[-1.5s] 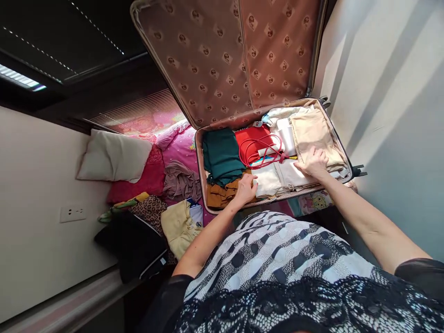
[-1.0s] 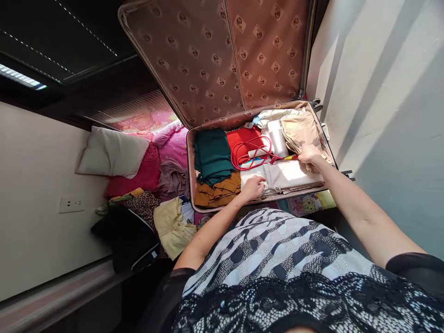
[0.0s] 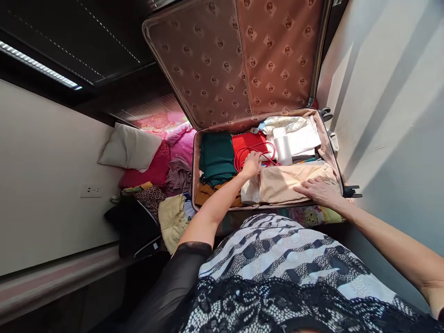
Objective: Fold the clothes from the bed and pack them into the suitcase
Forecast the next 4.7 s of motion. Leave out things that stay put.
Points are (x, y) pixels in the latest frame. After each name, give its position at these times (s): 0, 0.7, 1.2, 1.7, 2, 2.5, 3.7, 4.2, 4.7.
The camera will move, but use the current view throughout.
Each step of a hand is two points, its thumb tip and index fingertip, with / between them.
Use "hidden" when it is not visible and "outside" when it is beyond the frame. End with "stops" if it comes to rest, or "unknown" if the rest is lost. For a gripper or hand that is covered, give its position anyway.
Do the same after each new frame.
white hair dryer with red cord: (282, 147) (283, 148) (203, 87) (134, 146) (179, 163) hidden (185, 163) stops
cream and blue cloth: (282, 124) (282, 124) (282, 124) (282, 124) (282, 124) (282, 124) (224, 155) (197, 168) (178, 177)
left hand: (258, 163)/(262, 154) (265, 156)/(268, 153) (199, 132)/(197, 122) (148, 167)/(141, 164) (178, 178)/(179, 174) unknown
right hand: (305, 192)/(295, 191) (309, 184)/(299, 173) (290, 165)/(293, 144) (225, 184)/(220, 175) (227, 190)/(224, 184) (251, 175)/(250, 171) (226, 186)/(217, 178) (253, 182)/(249, 175) (286, 174)/(286, 164)

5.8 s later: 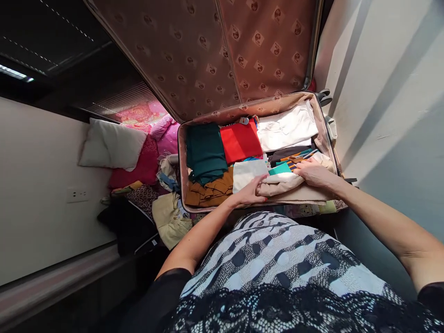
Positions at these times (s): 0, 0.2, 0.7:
left hand: (263, 196)/(268, 176) (244, 176)/(237, 167) (247, 174)/(238, 166)

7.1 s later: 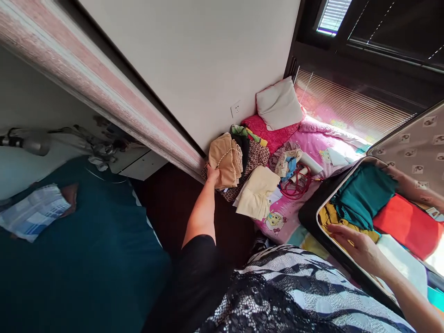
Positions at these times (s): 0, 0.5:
right hand: (329, 234)/(324, 232) (350, 244)/(338, 241)

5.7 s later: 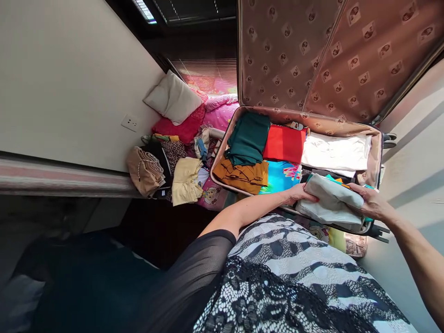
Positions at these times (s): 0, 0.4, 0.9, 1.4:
pale grey folded garment: (333, 202) (323, 204) (328, 206) hidden
left hand: (319, 201)/(321, 191) (313, 207)/(313, 192) (327, 212)/(326, 194) unknown
right hand: (342, 201)/(339, 195) (332, 206)/(326, 198) (335, 211)/(329, 204) unknown

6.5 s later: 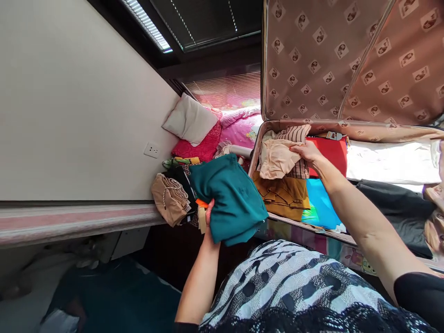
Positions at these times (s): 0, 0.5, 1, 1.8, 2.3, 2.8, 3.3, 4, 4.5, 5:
pale grey folded garment: hidden hidden hidden (199, 200) (237, 193) (230, 196) stops
dark teal folded garment: (230, 197) (231, 216) (233, 250) (207, 244) (243, 228) (243, 227) hidden hidden hidden hidden
brown striped garment: (291, 151) (259, 177) (234, 187) (216, 207) hidden hidden hidden hidden hidden hidden
red folded garment: (330, 155) (330, 155) (330, 155) (330, 155) (330, 155) (330, 155) (330, 155) (330, 155) (326, 142) (300, 134)
right hand: (287, 149)/(289, 146) (245, 202)/(243, 177) (231, 211)/(219, 190) (213, 214)/(217, 201) (245, 214)/(245, 219) (279, 223)/(277, 220) (324, 218)/(320, 214) (312, 171)/(319, 160) (324, 154)/(325, 150) (299, 153)/(300, 142)

